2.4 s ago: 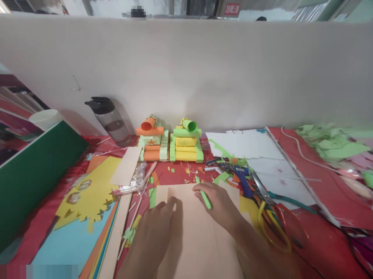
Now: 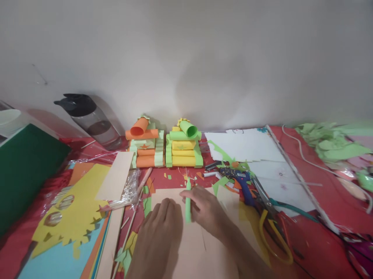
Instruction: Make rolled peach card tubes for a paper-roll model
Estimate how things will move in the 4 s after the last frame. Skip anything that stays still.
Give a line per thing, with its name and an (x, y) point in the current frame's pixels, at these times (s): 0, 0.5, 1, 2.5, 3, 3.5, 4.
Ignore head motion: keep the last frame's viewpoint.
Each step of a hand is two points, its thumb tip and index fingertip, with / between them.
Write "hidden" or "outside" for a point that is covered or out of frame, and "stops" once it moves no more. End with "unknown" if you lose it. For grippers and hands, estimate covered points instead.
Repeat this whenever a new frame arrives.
light green pen: (188, 201) (208, 199) (201, 193) (196, 197) (178, 189) (180, 194) (182, 199)
left hand: (169, 229)/(178, 214) (163, 222)/(174, 215) (164, 222)/(173, 216) (194, 202)/(195, 205) (183, 189)/(181, 187) (186, 189)/(183, 187) (192, 191)/(185, 198)
right hand: (189, 199)/(179, 196) (195, 197)/(191, 192) (197, 195)/(192, 185) (204, 200)/(194, 187) (209, 223)/(190, 215) (203, 225)/(189, 214) (200, 225)/(188, 210)

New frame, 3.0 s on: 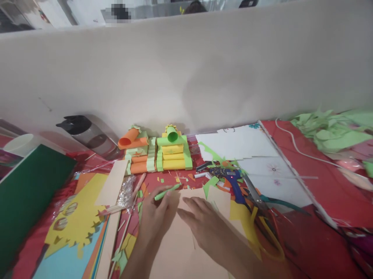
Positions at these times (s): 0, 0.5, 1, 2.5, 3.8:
light green pen: (167, 191) (168, 195) (169, 200) (177, 204) (177, 205)
left hand: (171, 191)/(171, 189) (173, 191)/(172, 189) (179, 192)/(172, 199) (185, 198)/(188, 195) (185, 197)/(187, 197)
right hand: (197, 222)/(179, 215) (193, 224)/(179, 214) stops

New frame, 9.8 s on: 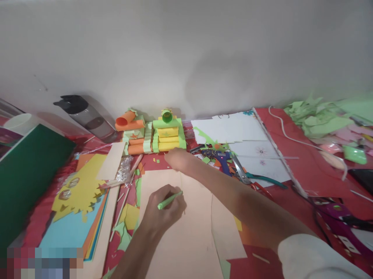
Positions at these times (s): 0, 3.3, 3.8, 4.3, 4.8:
light green pen: (170, 200) (169, 219) (169, 222) (164, 214) (169, 222)
left hand: (182, 196)/(180, 200) (180, 218)/(181, 216) (178, 224)/(182, 220) (178, 213)/(179, 211) (182, 222)/(181, 222)

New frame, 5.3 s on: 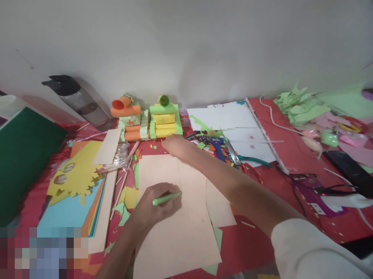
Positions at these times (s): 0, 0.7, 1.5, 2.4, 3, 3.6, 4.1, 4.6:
left hand: (179, 199)/(179, 198) (175, 202)/(177, 200) (175, 200)/(177, 198) (172, 201)/(177, 197) (169, 204)/(176, 198) (171, 202)/(175, 197) stops
right hand: (174, 153)/(170, 151) (174, 185)/(169, 175) (174, 184)/(169, 177) (174, 188)/(167, 176) (174, 190)/(166, 176) (178, 188)/(168, 176) stops

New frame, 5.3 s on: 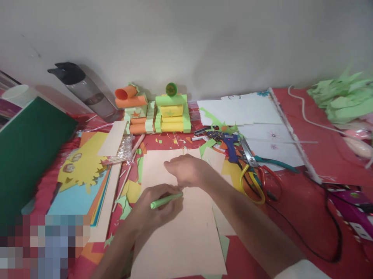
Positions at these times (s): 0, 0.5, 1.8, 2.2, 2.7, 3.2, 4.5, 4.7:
light green pen: (167, 200) (156, 200) (147, 201) (152, 201) (139, 203) (138, 202) (122, 205) (119, 206)
left hand: (175, 203)/(179, 200) (169, 201)/(170, 201) (159, 200)/(161, 199) (162, 200)/(165, 200) (149, 201)/(155, 197) (150, 200)/(155, 198) (135, 201)/(138, 203) (133, 201)/(136, 202)

